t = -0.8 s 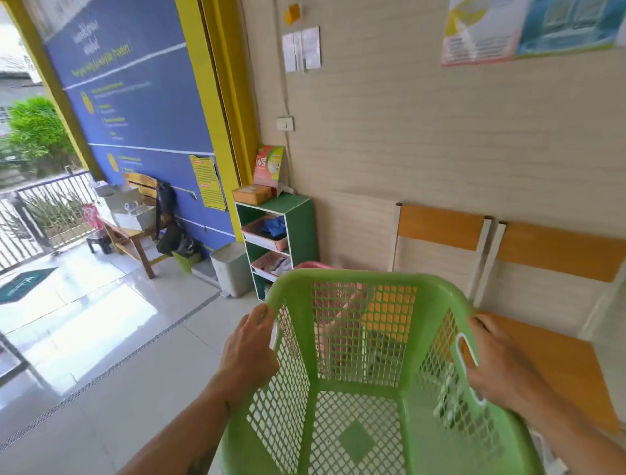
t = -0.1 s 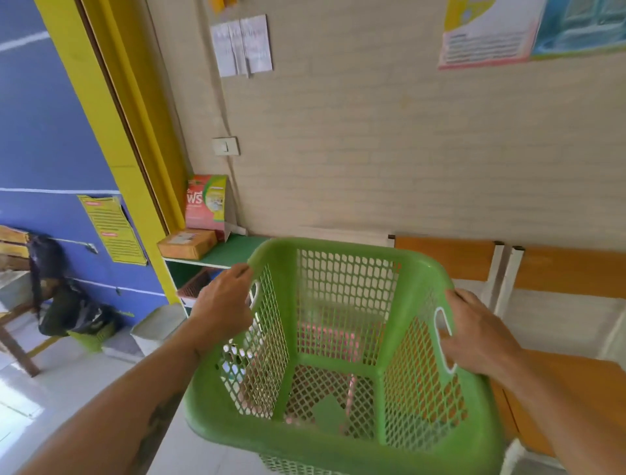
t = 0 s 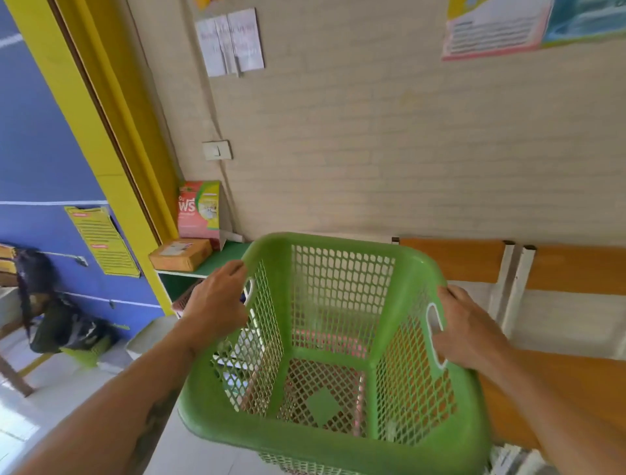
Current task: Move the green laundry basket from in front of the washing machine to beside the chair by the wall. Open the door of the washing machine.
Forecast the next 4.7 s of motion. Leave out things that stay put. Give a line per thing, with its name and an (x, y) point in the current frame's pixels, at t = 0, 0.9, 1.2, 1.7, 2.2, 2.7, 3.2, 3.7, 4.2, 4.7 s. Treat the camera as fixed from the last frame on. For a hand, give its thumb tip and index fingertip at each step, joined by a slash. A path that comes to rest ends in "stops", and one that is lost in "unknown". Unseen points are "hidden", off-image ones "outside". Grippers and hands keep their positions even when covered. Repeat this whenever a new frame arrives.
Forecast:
green plastic laundry basket: (335, 355) (288, 321) (292, 342) (299, 362) (292, 348) (292, 348) hidden hidden hidden hidden
left hand: (232, 307)/(245, 274) (240, 323)/(256, 301) (242, 346)/(258, 328) (261, 371)/(271, 349) (290, 322)/(304, 315) (431, 317)/(448, 313) outside outside unknown
right hand: (439, 335)/(436, 289) (352, 344)/(360, 311) (346, 364)/(355, 328) (350, 390)/(355, 358) (352, 354)/(370, 344) (529, 386)/(557, 371) outside unknown

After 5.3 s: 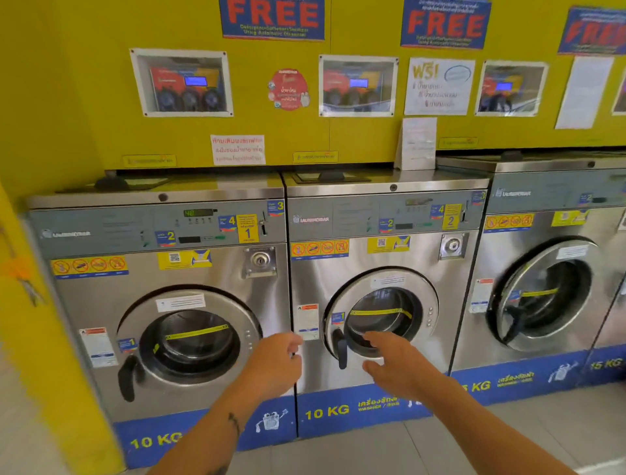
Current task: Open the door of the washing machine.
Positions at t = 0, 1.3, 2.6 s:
round steel washing machine door: (382, 312) (380, 318) (485, 347)
left hand: (298, 355)/(305, 341) (359, 326)/(349, 295) (509, 323)/(527, 297)
right hand: (366, 358)/(365, 334) (381, 303)/(371, 277) (547, 364)/(555, 324)

